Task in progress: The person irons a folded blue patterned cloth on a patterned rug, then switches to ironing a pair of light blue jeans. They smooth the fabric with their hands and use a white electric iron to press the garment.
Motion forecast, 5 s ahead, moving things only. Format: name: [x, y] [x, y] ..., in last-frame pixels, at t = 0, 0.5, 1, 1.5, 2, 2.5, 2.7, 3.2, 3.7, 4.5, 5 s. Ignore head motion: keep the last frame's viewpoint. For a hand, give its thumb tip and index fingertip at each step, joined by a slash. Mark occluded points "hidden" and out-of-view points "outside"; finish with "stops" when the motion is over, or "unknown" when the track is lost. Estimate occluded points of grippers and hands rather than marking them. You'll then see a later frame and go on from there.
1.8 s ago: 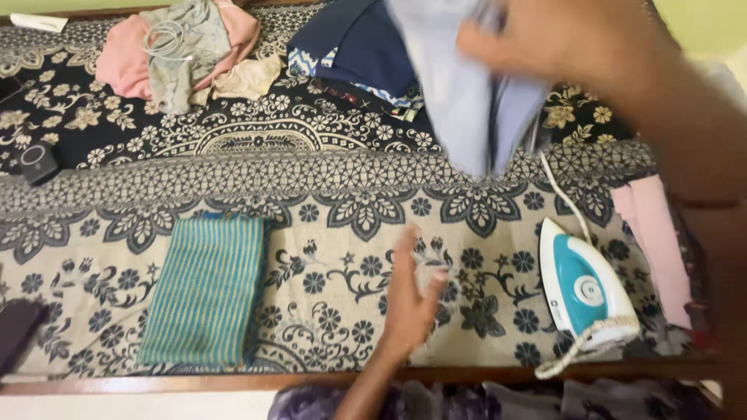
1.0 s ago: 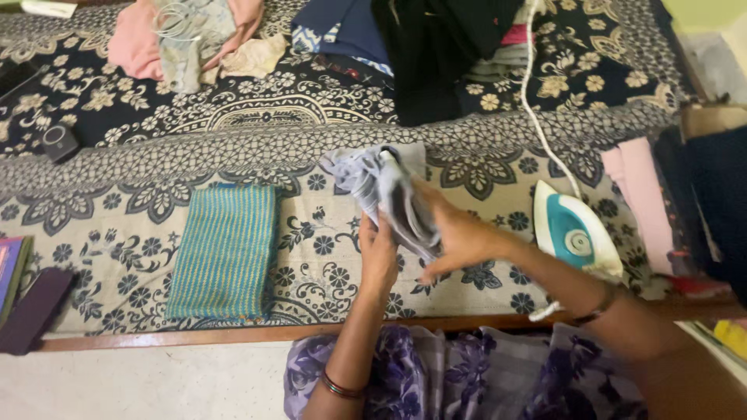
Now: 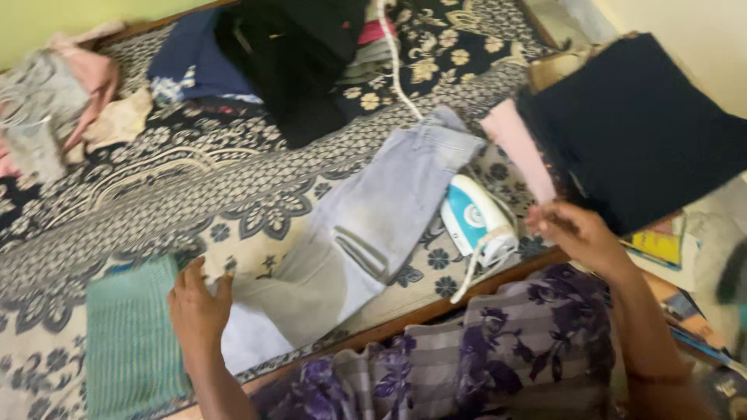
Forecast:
light blue jeans: [356, 239] [356, 239] [356, 239] [356, 239] [356, 239] [356, 239] [356, 239] [340, 215] [345, 231] [351, 234] [355, 246]
white and teal electric iron: [476, 219] [476, 219] [476, 219] [476, 219] [476, 219] [476, 219] [476, 219] [471, 215] [601, 172] [599, 169] [609, 177]
stack of folded clothes with dark top: [624, 134] [639, 140] [629, 136] [620, 131] [619, 60] [498, 26] [501, 42] stops
left hand: [230, 275]/[200, 259] [504, 145]/[501, 156] [534, 132]/[492, 147] [531, 135]/[485, 143] [512, 59]/[480, 62] [423, 46]/[407, 45] [415, 72]/[394, 65] [422, 146]/[412, 133] [446, 180]/[427, 151] [430, 202]/[427, 175] [458, 192]/[451, 160]
right hand: [547, 223]/[537, 216] [721, 205]/[668, 193] [695, 198]/[636, 174] [641, 183]/[617, 168] [635, 108]/[627, 91] [523, 72]/[523, 67] [501, 166]/[495, 159] [482, 225]/[484, 179] [611, 186]/[615, 147] [532, 166]/[541, 158] [492, 197]/[487, 179]

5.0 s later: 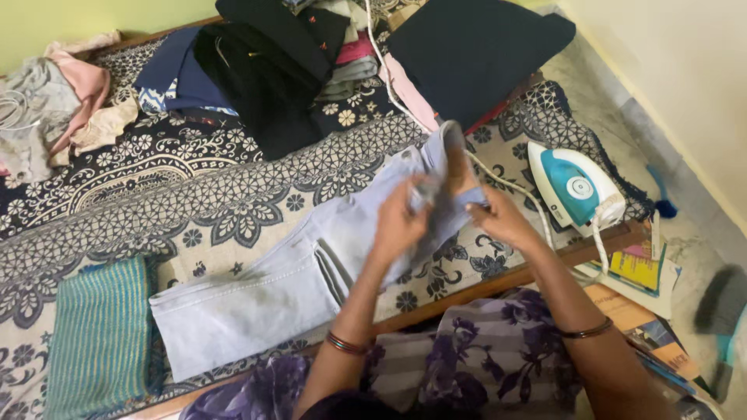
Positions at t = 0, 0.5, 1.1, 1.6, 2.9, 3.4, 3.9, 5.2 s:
light blue jeans: [327, 251] [334, 263] [332, 268] [329, 264] [365, 250] [354, 254] [324, 262] [328, 271]
left hand: [427, 201]/[421, 172] [454, 292]/[460, 278] [435, 214]/[436, 204] [438, 204]/[443, 195] [344, 262]/[335, 252] outside outside [194, 346]/[177, 332]
right hand: [467, 209]/[463, 191] [475, 230]/[476, 181] [470, 235]/[470, 213] [458, 227]/[457, 219] [445, 215]/[465, 205] [551, 141]/[577, 140] [529, 167]/[550, 163] [472, 273]/[469, 242]

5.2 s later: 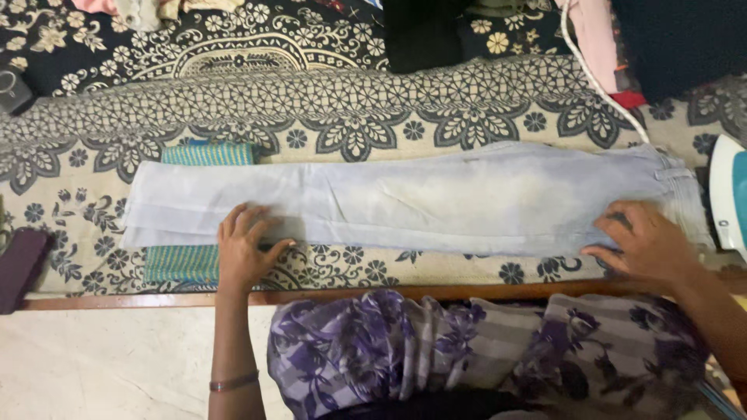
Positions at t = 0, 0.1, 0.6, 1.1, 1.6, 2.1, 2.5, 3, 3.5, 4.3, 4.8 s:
light blue jeans: [420, 204] [419, 204] [428, 205] [429, 210] [439, 202] [517, 198] [513, 195] [506, 201] [499, 203] [495, 209] [477, 201]
left hand: [284, 240]/[271, 222] [287, 242]/[278, 226] [292, 228]/[281, 210] [179, 221]/[127, 235] [110, 210]/[71, 241] [411, 194]/[409, 169] [345, 169]/[339, 147] [344, 168]/[346, 157] [346, 167]/[340, 159] [335, 195]/[308, 205] [303, 190]/[292, 191]
right hand: [594, 254]/[605, 219] [593, 262]/[600, 229] [580, 246]/[581, 229] [539, 242]/[546, 201] [381, 262]/[375, 218] [539, 172]/[510, 170] [528, 198]/[534, 185] [510, 180]/[527, 165] [507, 182]/[546, 160] [504, 199]/[524, 183] [499, 200]/[521, 177]

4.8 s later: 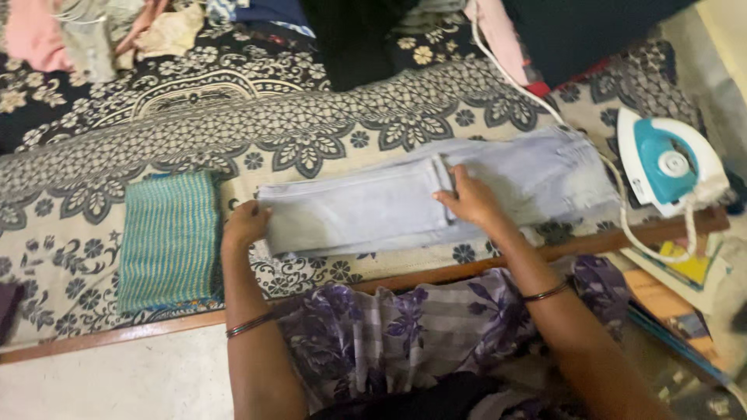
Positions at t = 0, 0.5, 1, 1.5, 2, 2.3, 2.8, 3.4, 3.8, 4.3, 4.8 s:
light blue jeans: [426, 198] [413, 197] [416, 181] [408, 186] [408, 193] [407, 189] [397, 187] [390, 182] [389, 182] [406, 186] [407, 184]
left hand: [269, 213]/[259, 216] [275, 197]/[255, 180] [411, 197]/[422, 188] [417, 232]/[432, 207] [499, 163]/[513, 137] [484, 133]/[492, 106] [465, 114]/[475, 84] [489, 125]/[512, 103] [493, 133]/[519, 109] [499, 156]/[527, 130] [512, 158]/[510, 137]
right hand: [442, 193]/[458, 172] [672, 168]/[703, 157] [572, 166]/[587, 139] [575, 190]/[582, 168] [571, 190]/[588, 165] [570, 199]/[580, 186] [573, 190]/[590, 186] [495, 156]/[493, 143] [503, 155]/[491, 149] [567, 194]/[578, 180] [567, 167]/[569, 148]

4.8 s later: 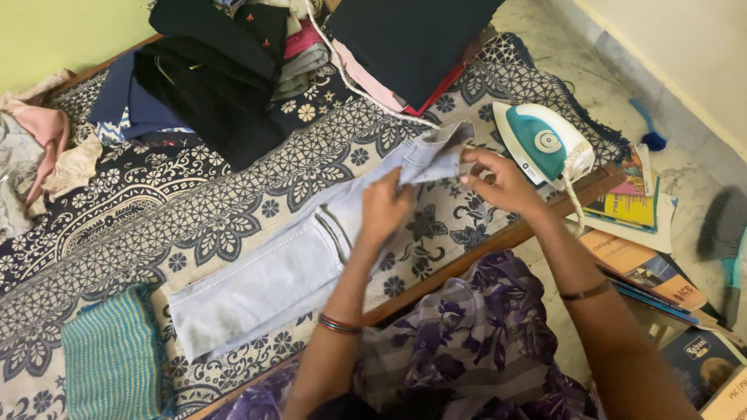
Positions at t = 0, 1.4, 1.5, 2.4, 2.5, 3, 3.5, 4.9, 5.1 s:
light blue jeans: [327, 239] [339, 245] [334, 242] [351, 237] [351, 237] [359, 239] [341, 246] [333, 260] [333, 260]
white and teal electric iron: [543, 142] [543, 142] [543, 142] [543, 142] [543, 142] [498, 169] [439, 205] [181, 343] [190, 340]
left hand: [409, 188]/[403, 169] [453, 220]/[451, 198] [423, 188]/[430, 167] [441, 225]/[420, 193] [441, 234]/[422, 199] [211, 315]/[179, 312] [212, 342]/[180, 341] [213, 320]/[202, 324] [211, 323]/[198, 327]
right hand: [461, 181]/[456, 164] [493, 206]/[505, 183] [482, 219]/[486, 209] [446, 204]/[443, 167] [450, 210]/[445, 175] unknown

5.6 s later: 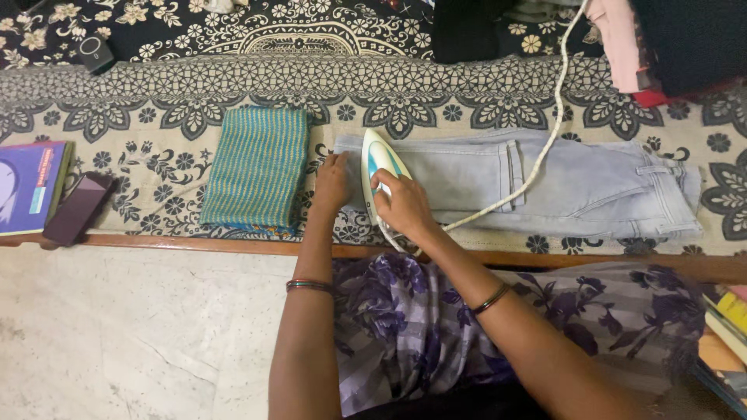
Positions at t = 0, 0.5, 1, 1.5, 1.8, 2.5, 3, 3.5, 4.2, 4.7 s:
white and teal electric iron: [385, 175] [389, 172] [397, 171] [412, 168] [418, 180] [440, 169] [450, 174] [463, 180] stops
left hand: [346, 173]/[347, 150] [482, 320]/[544, 284] [502, 355]/[584, 316] [469, 288]/[530, 262] [409, 146]/[429, 134] [396, 169]/[372, 145] stops
right hand: [378, 190]/[374, 183] [387, 189]/[382, 181] [394, 183]/[390, 176] [413, 180]/[408, 173] [415, 188]/[411, 179] [442, 181]/[436, 174] [457, 187]/[451, 179] [467, 190]/[462, 180] [553, 217]/[567, 217] [495, 217]/[514, 173]

